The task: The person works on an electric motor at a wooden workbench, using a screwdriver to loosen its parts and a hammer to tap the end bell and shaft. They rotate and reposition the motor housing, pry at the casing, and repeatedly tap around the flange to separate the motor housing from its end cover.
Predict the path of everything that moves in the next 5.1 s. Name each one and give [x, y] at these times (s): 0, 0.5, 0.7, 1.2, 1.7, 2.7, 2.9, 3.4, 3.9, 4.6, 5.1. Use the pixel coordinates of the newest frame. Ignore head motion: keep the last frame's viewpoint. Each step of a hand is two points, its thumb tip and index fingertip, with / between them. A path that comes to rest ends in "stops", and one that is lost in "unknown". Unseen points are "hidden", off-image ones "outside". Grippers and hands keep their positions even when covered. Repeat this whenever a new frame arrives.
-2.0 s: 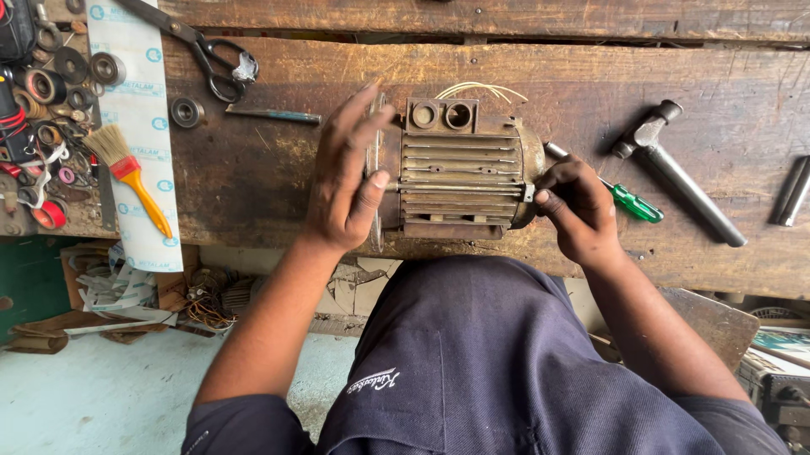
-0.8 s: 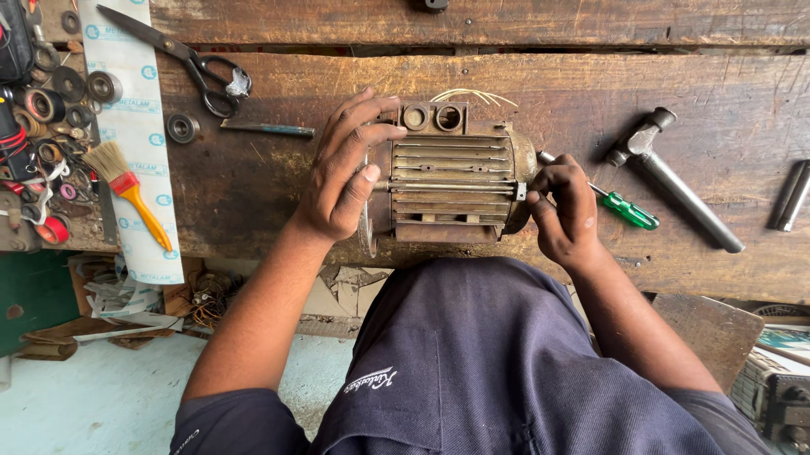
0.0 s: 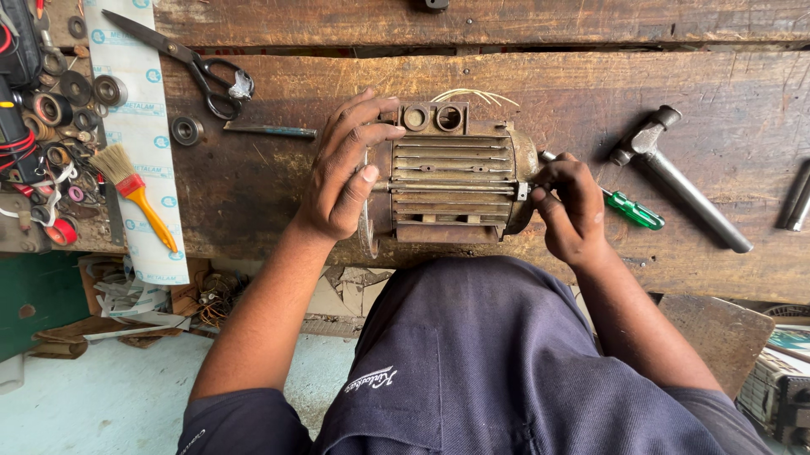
finned electric motor: [448, 177] [448, 177] [449, 178] [452, 181] [453, 181] [453, 185] [453, 186] [452, 182] [450, 180] [435, 166] [428, 147]
left hand: [370, 164]/[399, 133] [370, 165]/[400, 134] [371, 166]/[400, 135] [373, 173]/[402, 141] [375, 174]/[403, 140] [375, 187]/[400, 151] [374, 189]/[402, 154] [376, 184]/[399, 150] [373, 176]/[394, 134] [346, 143]/[324, 140] [338, 103]/[325, 111]
right hand: [537, 192]/[541, 179] [540, 192]/[539, 182] [539, 190]/[543, 181] [545, 190]/[550, 175] [546, 189]/[551, 175] [545, 184]/[546, 172] [540, 187]/[542, 175] [541, 187]/[539, 168] [537, 175]/[533, 159] [516, 152]/[510, 143] [514, 124]/[508, 113]

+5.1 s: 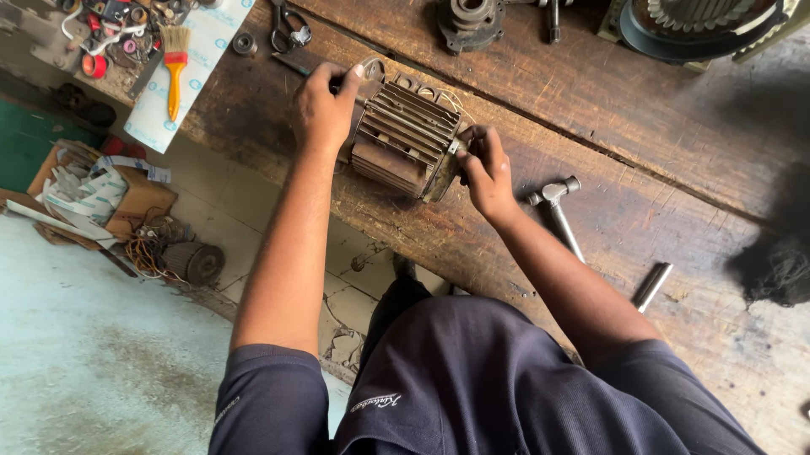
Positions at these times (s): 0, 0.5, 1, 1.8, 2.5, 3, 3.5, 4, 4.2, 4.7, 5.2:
finned electric motor: [402, 135] [406, 136] [410, 137] [412, 141] [413, 138] [413, 139] [412, 138] [412, 138] [409, 140] [387, 182] [382, 196]
left hand: [356, 71]/[344, 77] [363, 66]/[353, 76] [358, 70]/[352, 80] [356, 73]/[352, 84] [355, 74]/[348, 85] [356, 75]/[350, 84] [356, 75]/[350, 85] [355, 75]/[350, 87] [351, 81]/[345, 92] [310, 181]/[318, 159] [304, 217]/[321, 190]
right hand: [467, 145]/[465, 138] [472, 141]/[473, 137] [478, 144]/[474, 143] [478, 144]/[477, 143] [479, 145]/[476, 144] [479, 148]/[478, 145] [477, 148]/[477, 145] [475, 151]/[476, 146] [484, 143]/[472, 147] [448, 239]/[470, 190] [434, 258]/[458, 209]

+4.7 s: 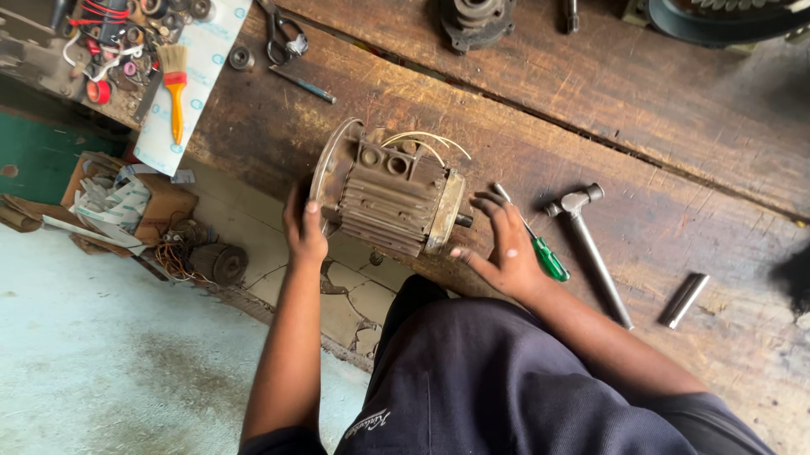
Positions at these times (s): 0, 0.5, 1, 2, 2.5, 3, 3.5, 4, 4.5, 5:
finned electric motor: [390, 195] [385, 211] [394, 206] [402, 215] [399, 218] [402, 215] [399, 214] [384, 219] [399, 218] [397, 211]
left hand: [310, 202]/[319, 175] [306, 240]/[323, 207] [322, 236]/[323, 188] [329, 252]/[346, 178] [332, 255]/[343, 185] [334, 250]/[351, 182] [201, 176]/[230, 110] [264, 233]/[308, 146] [325, 221]/[337, 201] [330, 215]/[343, 210]
right hand: [455, 253]/[477, 201] [442, 272]/[465, 220] [451, 265]/[477, 218] [442, 275]/[474, 245] [431, 273]/[475, 244] [427, 269]/[474, 241] [450, 252]/[491, 228] [480, 223]/[484, 200] [474, 235]/[483, 207] [445, 245]/[478, 212]

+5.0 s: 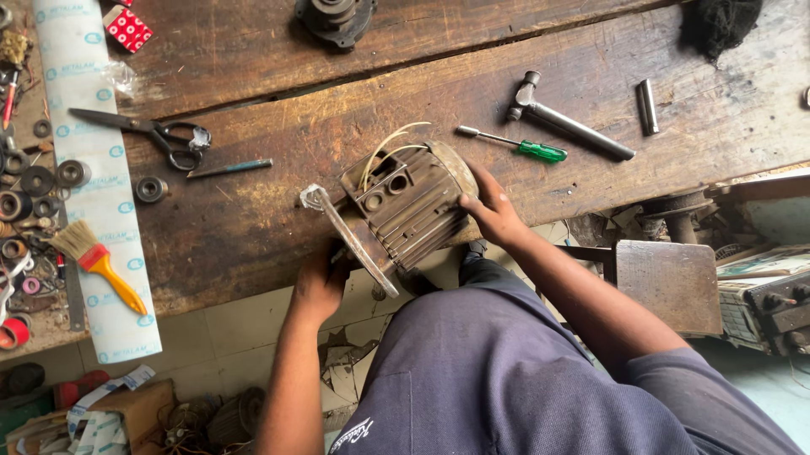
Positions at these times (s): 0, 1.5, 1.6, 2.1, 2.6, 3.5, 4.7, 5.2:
finned electric motor: [399, 206] [435, 228] [435, 228] [440, 241] [420, 243] [427, 241] stops
steel ball-peen hammer: [564, 124] [564, 124] [564, 124] [558, 128] [570, 359] [424, 355] [406, 329] [419, 347]
left hand: [345, 256]/[352, 244] [427, 369]/[435, 322] [395, 331]/[405, 281] [458, 259]/[502, 212] [488, 268]/[500, 295] [491, 269]/[498, 281] [478, 258]/[490, 272] [483, 262]/[488, 275]
right hand: [461, 199]/[459, 159] [490, 292]/[525, 244] [520, 287]/[552, 256] [541, 133]/[564, 107] [555, 348]/[554, 337] [425, 364]/[405, 346] [410, 331]/[390, 320] [421, 347]/[401, 332]

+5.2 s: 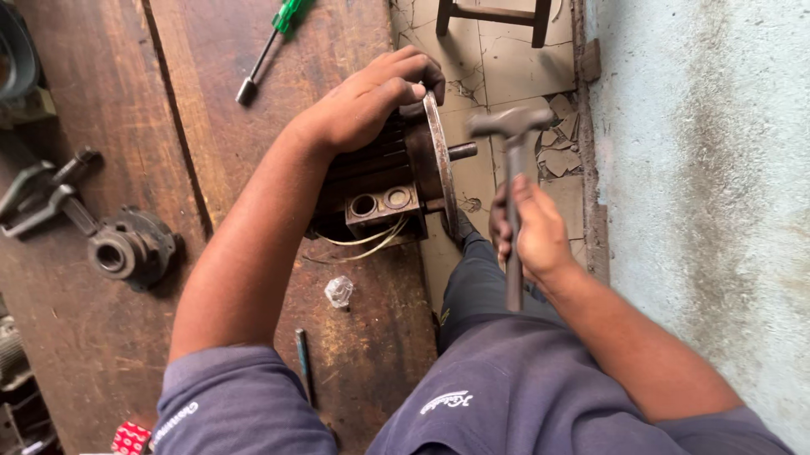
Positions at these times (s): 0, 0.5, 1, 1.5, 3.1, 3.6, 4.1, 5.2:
finned electric motor: [377, 167] [376, 170] [372, 166] [382, 167] [346, 162] stops
steel ball-peen hammer: [515, 183] [508, 182] [502, 193] [474, 215] [519, 226] [536, 207] [458, 203] [517, 189]
left hand: [411, 95]/[431, 88] [407, 94]/[421, 75] [414, 105]/[419, 76] [409, 112]/[394, 91] [405, 81]/[388, 70] unknown
right hand: [515, 180]/[494, 201] [498, 181]/[483, 203] [501, 185]/[488, 208] [470, 215]/[458, 231] [500, 241]/[510, 212] [533, 214]/[523, 220] [463, 211]/[441, 233] [490, 208]/[507, 180]

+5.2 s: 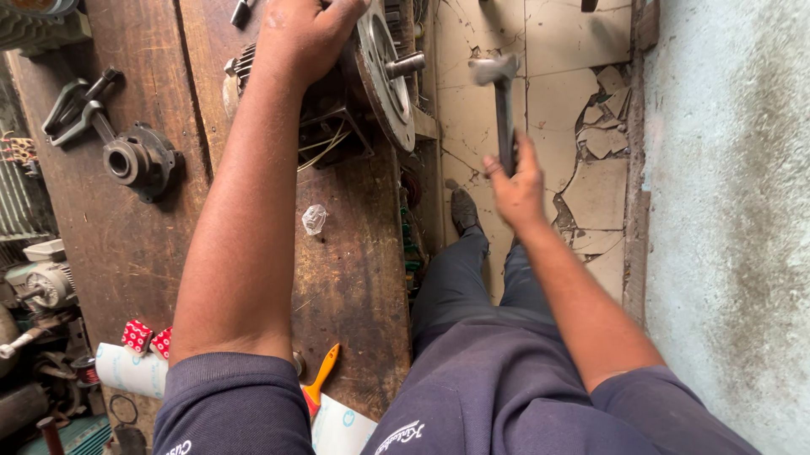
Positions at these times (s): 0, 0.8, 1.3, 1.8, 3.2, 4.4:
steel ball-peen hammer: [505, 124] [445, 135] [470, 129] [433, 107] [447, 106] [452, 115]
right hand: [486, 154]/[506, 124] [453, 153]/[441, 169] [470, 145]/[458, 162] [441, 121]/[424, 141] [454, 133]/[442, 151] [447, 132]/[434, 152]

